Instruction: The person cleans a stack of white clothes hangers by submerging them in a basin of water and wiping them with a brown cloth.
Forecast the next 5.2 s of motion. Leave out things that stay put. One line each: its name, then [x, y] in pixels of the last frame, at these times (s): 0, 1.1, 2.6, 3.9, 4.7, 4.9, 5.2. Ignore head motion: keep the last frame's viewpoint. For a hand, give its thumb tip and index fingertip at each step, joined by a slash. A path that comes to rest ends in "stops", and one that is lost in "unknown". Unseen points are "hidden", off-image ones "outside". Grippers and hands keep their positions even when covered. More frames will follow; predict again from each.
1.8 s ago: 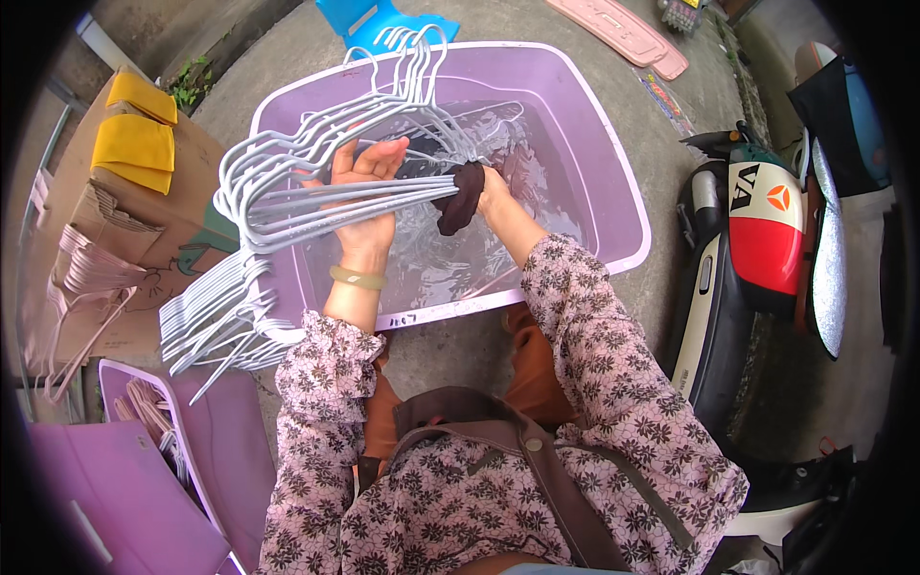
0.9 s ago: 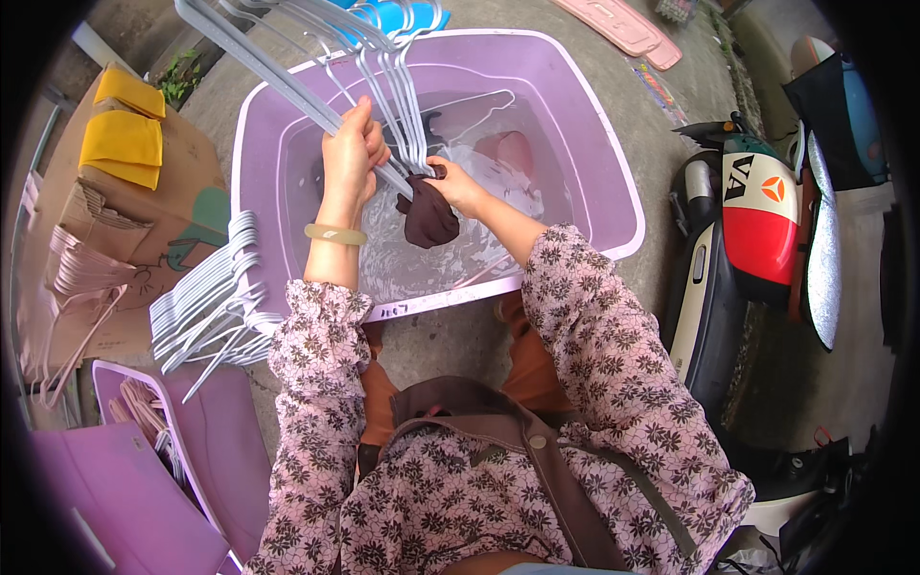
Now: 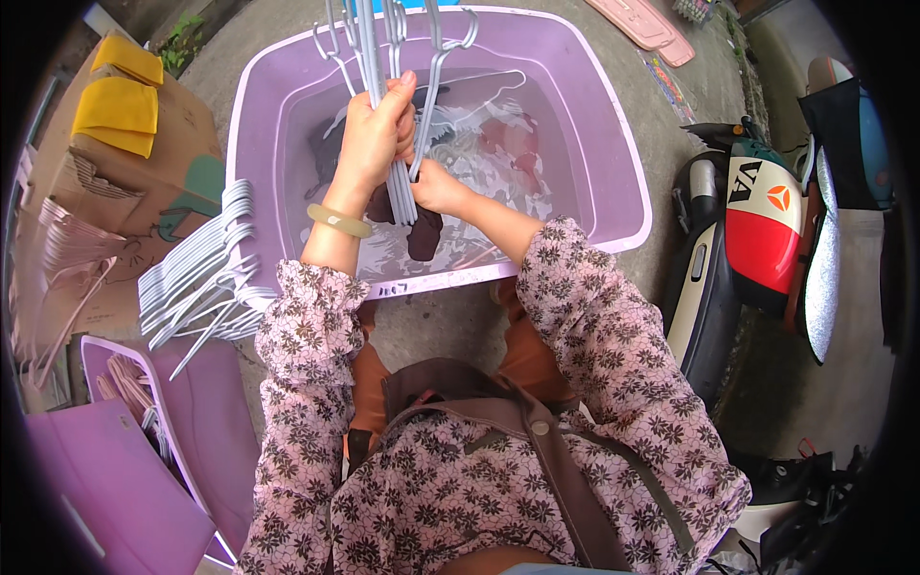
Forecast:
bunch of white hangers: [385, 93] [351, 140] [391, 154] [395, 148] [396, 165] [401, 149] [403, 147]
brown cloth: [421, 230] [455, 178] [449, 228] [449, 228] hidden hidden hidden
left hand: [409, 75]/[400, 111] [354, 88]/[343, 123] [368, 140]/[378, 161] [404, 134]/[408, 110] [395, 135]/[408, 119] [421, 138]/[420, 112] [424, 136]/[424, 109]
right hand: [386, 190]/[386, 168] [462, 203]/[457, 182] [436, 168]/[440, 177] [444, 153]/[437, 156] [453, 150]/[446, 165] [462, 148]/[460, 156] [474, 148]/[472, 149]

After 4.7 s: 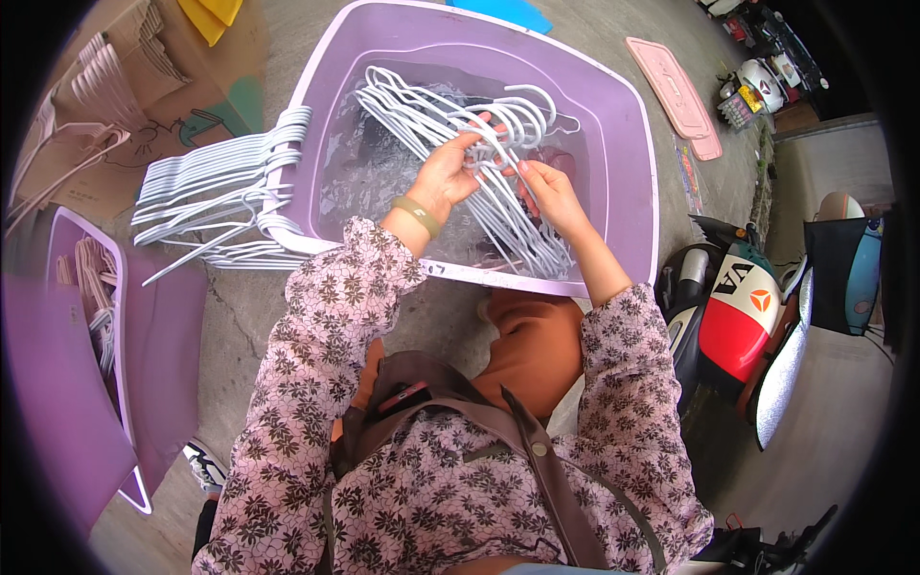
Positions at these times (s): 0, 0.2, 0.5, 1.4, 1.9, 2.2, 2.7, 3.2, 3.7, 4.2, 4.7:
bunch of white hangers: [467, 158] [477, 146] [481, 145] [442, 114] [444, 129] [445, 133] [449, 125] [460, 138] [465, 145] [465, 144] [459, 130]
brown cloth: hidden hidden hidden [534, 217] [539, 235] [566, 182] [454, 218] stops
left hand: [480, 131]/[494, 122] [503, 144]/[507, 121] [509, 144]/[513, 121] [476, 102]/[476, 81] [454, 101]/[458, 93] [459, 116]/[460, 108] [488, 132]/[488, 125] [472, 103]/[468, 91] [465, 92]/[476, 87] [464, 88]/[474, 68] [470, 76]/[506, 88]
right hand: [524, 166]/[509, 176] [532, 167]/[523, 173] [542, 172]/[536, 172] [519, 270]/[520, 259] [555, 210]/[550, 213] [634, 163]/[622, 151] [502, 103]/[496, 112] [571, 137]/[538, 130] [528, 162]/[519, 145] [507, 194]/[498, 172] [489, 177]/[495, 173]

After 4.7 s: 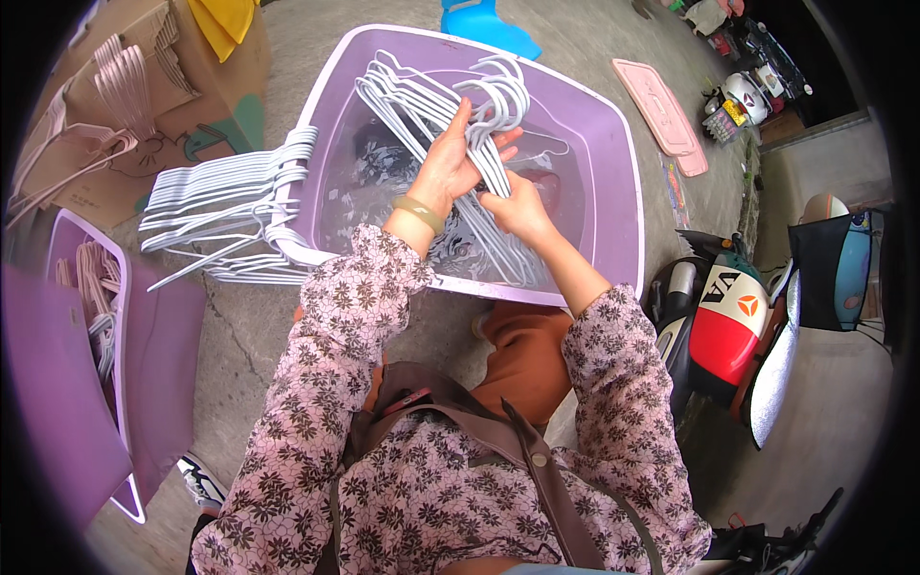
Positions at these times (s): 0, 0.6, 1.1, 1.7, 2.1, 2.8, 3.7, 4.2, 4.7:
bunch of white hangers: [453, 151] [500, 127] [547, 137] [215, 92] [215, 122] [234, 118] [278, 115] stops
left hand: [463, 100]/[496, 111] [532, 107]/[522, 110] [530, 128]/[540, 104] [265, 66]/[274, 49] [256, 101]/[267, 86] [278, 100]/[287, 89] [273, 116]/[293, 94] [274, 114]/[289, 87] [262, 129]/[269, 108]
right hand: [481, 194]/[486, 191] [470, 199]/[499, 151] [543, 118]/[557, 97] [484, 172]/[517, 128] [452, 195]/[476, 148] [460, 199]/[482, 152] [459, 202]/[481, 155] [459, 205]/[485, 158] [426, 226]/[427, 197]

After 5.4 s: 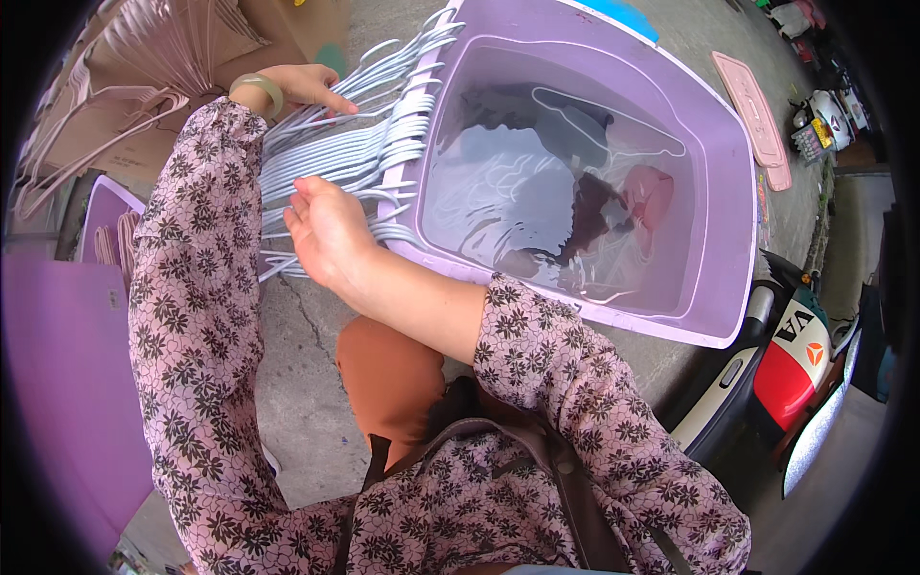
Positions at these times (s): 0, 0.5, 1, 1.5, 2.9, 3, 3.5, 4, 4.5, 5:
bunch of white hangers: [352, 93] [382, 137] [380, 120] [304, 97] hidden hidden hidden hidden hidden hidden
large stack of white hangers: [331, 158] [357, 178] [373, 124] [321, 63] hidden hidden hidden hidden hidden hidden
left hand: [352, 111]/[338, 102] [365, 182]/[356, 184] [364, 160]/[368, 142] [277, 164]/[276, 142] unknown
right hand: [297, 182]/[297, 184] [369, 187]/[353, 192] [365, 174]/[364, 168] [298, 194]/[286, 192] unknown

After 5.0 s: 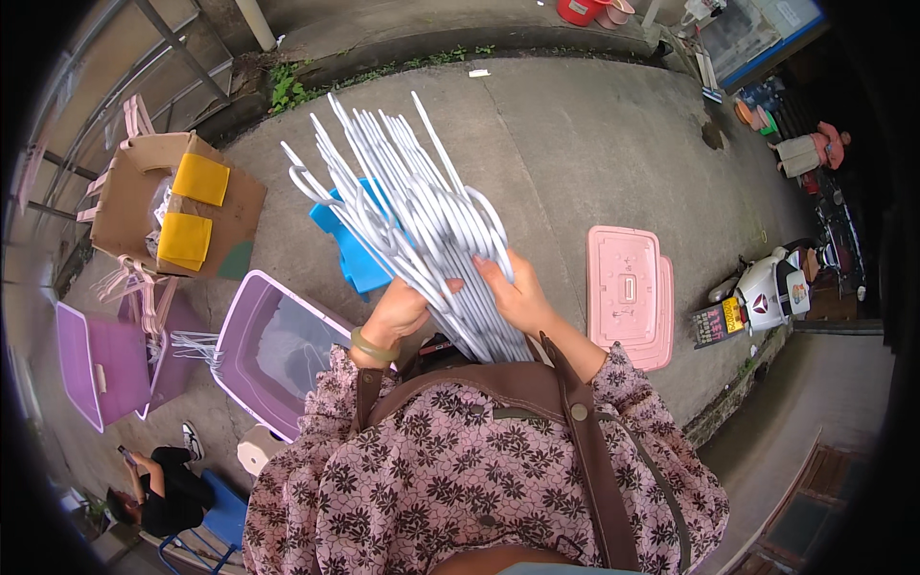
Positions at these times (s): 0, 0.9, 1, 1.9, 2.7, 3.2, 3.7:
bunch of white hangers: [400, 237] [349, 13] [334, 1] [187, 25] [134, 49] [124, 57] [120, 53]
large stack of white hangers: [436, 237] [363, 1] outside [197, 15] [141, 40] [131, 50] [125, 47]
left hand: [459, 287]/[455, 244] [402, 2]/[387, 3] outside [219, 9]/[212, 12] [150, 39]/[150, 39] [131, 46]/[133, 44] [127, 49]/[129, 46]
right hand: [480, 262]/[473, 244] [399, 5]/[391, 4] outside [217, 7]/[210, 8] [149, 34]/[147, 34] [133, 40]/[130, 43] [127, 40]/[128, 41]

